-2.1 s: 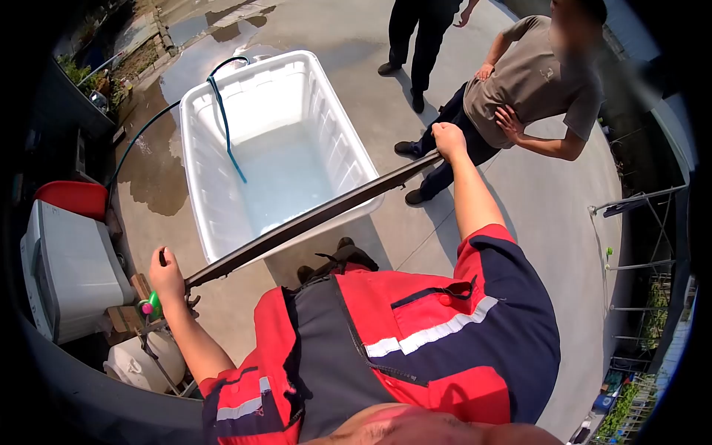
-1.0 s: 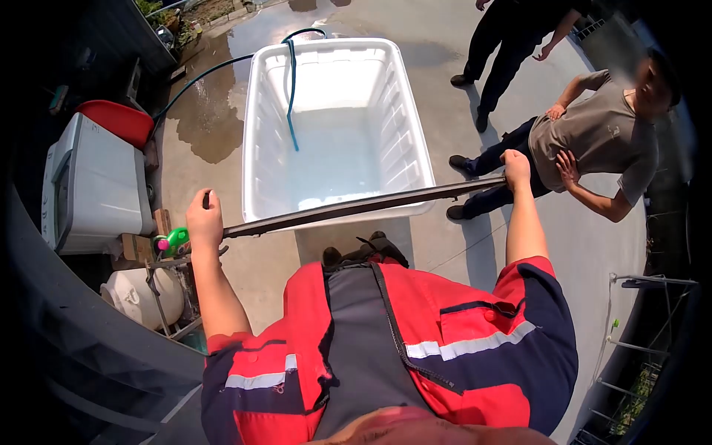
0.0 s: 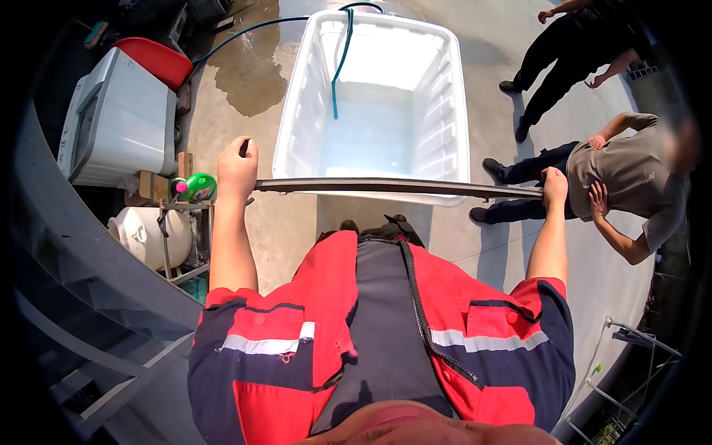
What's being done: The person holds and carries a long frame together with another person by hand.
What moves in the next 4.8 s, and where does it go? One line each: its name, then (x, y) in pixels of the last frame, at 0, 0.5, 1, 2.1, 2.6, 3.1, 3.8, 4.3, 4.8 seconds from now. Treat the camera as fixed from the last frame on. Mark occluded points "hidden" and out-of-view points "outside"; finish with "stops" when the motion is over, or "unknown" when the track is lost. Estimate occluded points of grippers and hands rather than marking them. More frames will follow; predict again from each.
long dark metal frame: (400, 186) (402, 185) (405, 184) (423, 186) (434, 185) (434, 186) (429, 186) (414, 182) (404, 178)

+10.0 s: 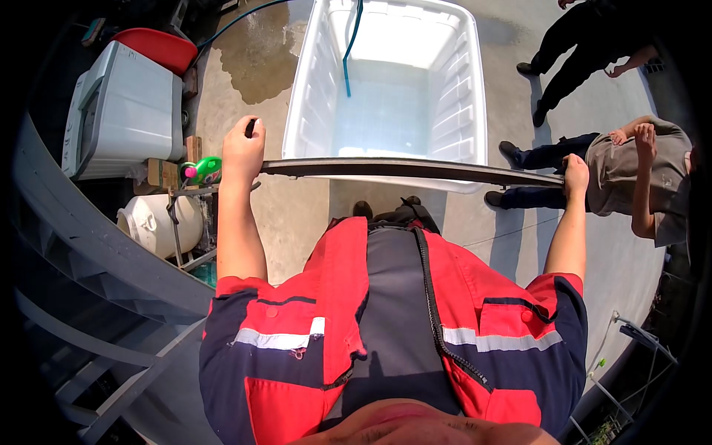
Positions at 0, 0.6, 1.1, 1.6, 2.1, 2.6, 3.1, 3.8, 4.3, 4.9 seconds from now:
long dark metal frame: (412, 168) (412, 168) (411, 168) (411, 168) (424, 169) (430, 171) stops

